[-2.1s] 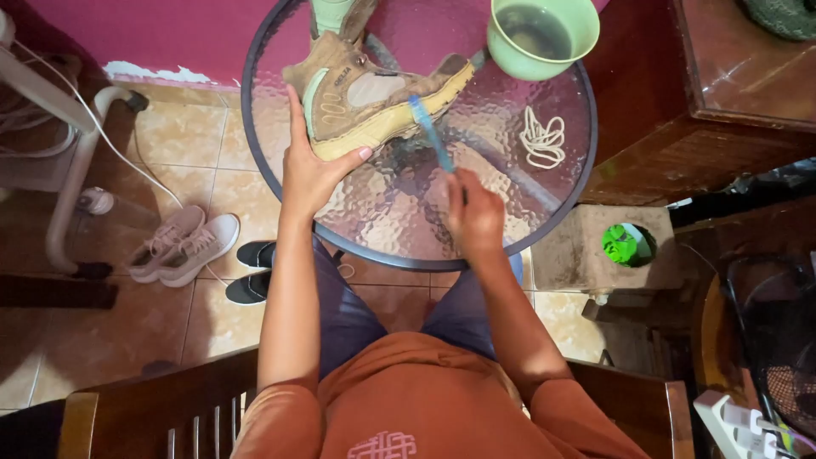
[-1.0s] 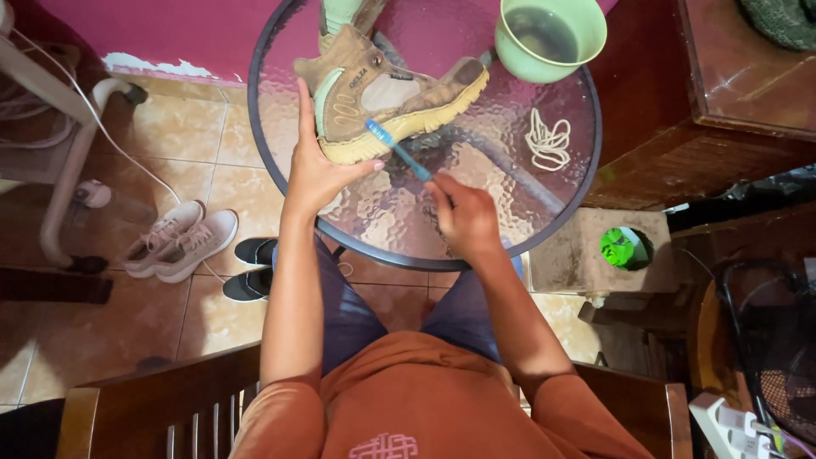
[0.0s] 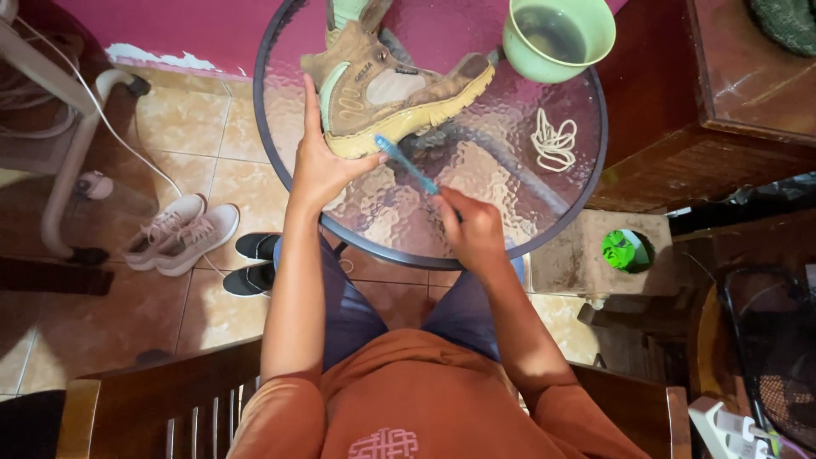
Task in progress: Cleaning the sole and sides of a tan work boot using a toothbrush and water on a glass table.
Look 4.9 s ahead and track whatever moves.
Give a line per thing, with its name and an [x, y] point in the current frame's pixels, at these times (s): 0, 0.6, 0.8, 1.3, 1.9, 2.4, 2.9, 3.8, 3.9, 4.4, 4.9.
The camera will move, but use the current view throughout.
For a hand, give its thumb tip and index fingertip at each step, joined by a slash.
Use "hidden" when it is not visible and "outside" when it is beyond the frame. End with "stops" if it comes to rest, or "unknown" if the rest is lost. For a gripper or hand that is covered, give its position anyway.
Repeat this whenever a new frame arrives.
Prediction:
tan work boot: [389, 92] [389, 92] [390, 91] [394, 97] [403, 100] [415, 120] [403, 107] [393, 101] stops
blue toothbrush: [416, 173] [436, 142] [423, 154] [421, 151] [599, 20] [596, 62] [606, 71] [411, 191] [434, 171] [418, 177] [409, 187]
left hand: [385, 153]/[302, 71] [385, 156]/[302, 74] [387, 155]/[302, 73] [393, 163]/[302, 69] [393, 169]/[308, 74] [381, 142]/[337, 89] [360, 115]/[353, 101] [360, 113]/[347, 142] [359, 112]/[344, 144] [361, 117]/[343, 151] [362, 117]/[348, 144]
right hand: [439, 202]/[435, 193] [454, 177]/[453, 167] [448, 189]/[442, 183] [440, 185]/[441, 183] [617, 37]/[614, 36] [614, 66]/[613, 62] [626, 81]/[622, 81] [433, 216]/[430, 213] [452, 200]/[451, 194] [437, 207]/[435, 201] [433, 213]/[431, 207]

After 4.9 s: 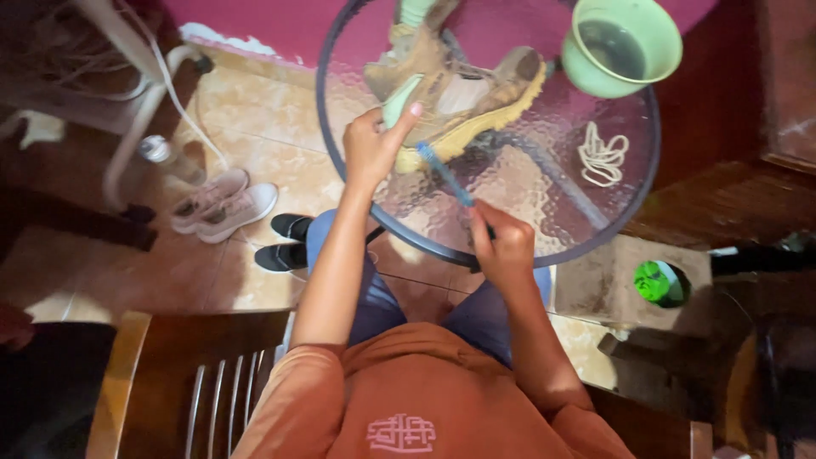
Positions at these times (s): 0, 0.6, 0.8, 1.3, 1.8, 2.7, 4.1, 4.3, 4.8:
blue toothbrush: [453, 182] [465, 178] [448, 190] [466, 186] [469, 178] [478, 163] [452, 195] [459, 192] [455, 178]
right hand: [472, 210]/[471, 204] [482, 210]/[478, 205] [469, 214]/[471, 208] [484, 214]/[483, 208] [488, 209]/[484, 205] [496, 199]/[493, 196] [473, 219]/[474, 212] [479, 221]/[481, 214] [478, 211]/[480, 204]

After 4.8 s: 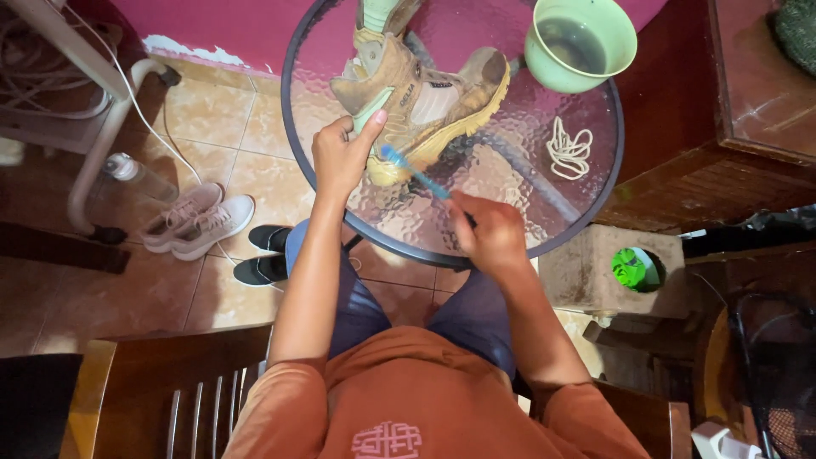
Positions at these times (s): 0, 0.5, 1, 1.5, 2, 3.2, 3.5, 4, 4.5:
blue toothbrush: [425, 180] [464, 164] [433, 160] [443, 158] [455, 160] [438, 176] [459, 162] [433, 179] [456, 159]
left hand: [378, 119]/[364, 146] [369, 112]/[363, 147] [372, 114]/[365, 146] [375, 115]/[367, 147] [374, 115]/[366, 148] [368, 108]/[360, 148] [368, 106]/[360, 148] [386, 122]/[366, 144] [375, 115]/[363, 148]
right hand: [449, 211]/[451, 204] [495, 178]/[491, 174] [460, 168]/[457, 162] [468, 168]/[461, 158] [485, 171]/[478, 162] [471, 188]/[468, 189] [484, 183]/[480, 186] [457, 199]/[458, 196] [477, 188]/[474, 191]

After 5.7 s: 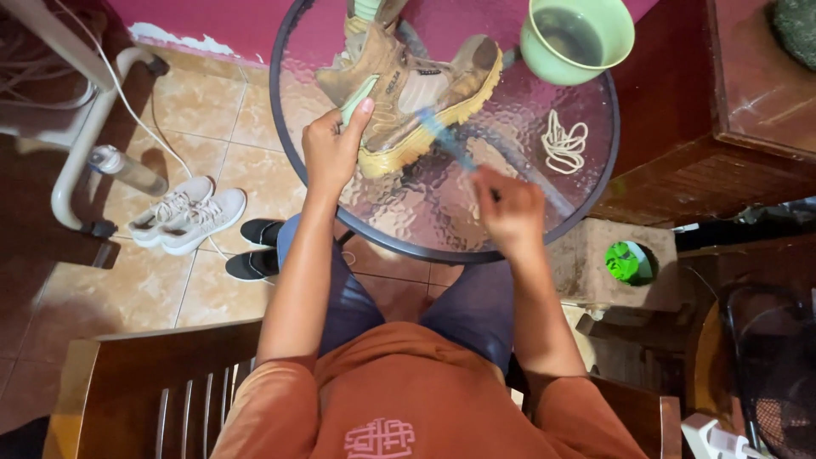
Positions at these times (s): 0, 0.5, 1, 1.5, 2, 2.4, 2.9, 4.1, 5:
blue toothbrush: [455, 150] [451, 155] [473, 140] [443, 160] [460, 150] [504, 118] [497, 120] [526, 103] [483, 124]
right hand: [474, 179]/[475, 186] [477, 178]/[484, 197] [492, 169]/[496, 173] [466, 186]/[466, 185] [482, 178]/[482, 174] [519, 147]/[516, 150] [524, 146]/[515, 145] [538, 136]/[534, 135] [497, 156]/[495, 156]

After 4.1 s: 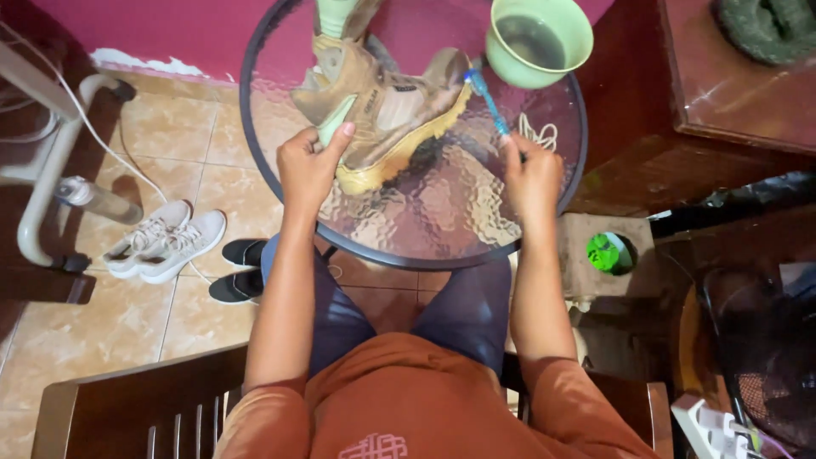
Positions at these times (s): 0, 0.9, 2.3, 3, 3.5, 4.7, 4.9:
tan work boot: [380, 115] [382, 118] [375, 107] [381, 86] [379, 100] stops
blue toothbrush: [493, 110] [454, 133] [452, 144] [496, 130] [499, 124] [484, 126] [497, 121]
left hand: [344, 131]/[334, 151] [349, 134]/[333, 158] [337, 119]/[329, 148] [357, 78]/[349, 79] [338, 95]/[342, 96] [342, 103]/[315, 60] [340, 110]/[314, 67]
right hand: [508, 140]/[504, 140] [470, 163]/[469, 163] [468, 180]/[467, 189] [501, 171]/[493, 166] [508, 158]/[499, 167] [492, 154]/[488, 157] [503, 151]/[496, 158]

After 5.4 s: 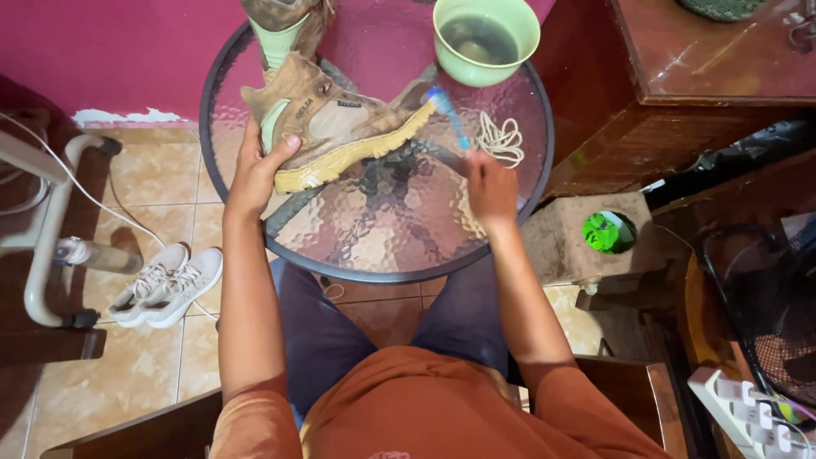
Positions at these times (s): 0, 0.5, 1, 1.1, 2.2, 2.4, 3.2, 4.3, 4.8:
blue toothbrush: [455, 125] [437, 145] [444, 136] [423, 155] [437, 145] [416, 160] [428, 154] [429, 148] [420, 153]
right hand: [467, 158]/[468, 167] [451, 170]/[448, 177] [449, 169]/[448, 173] [439, 179]/[437, 181] [454, 173]/[447, 178] [439, 184]/[435, 181] [445, 181]/[439, 183] [441, 179]/[440, 186] [435, 185]/[440, 191]

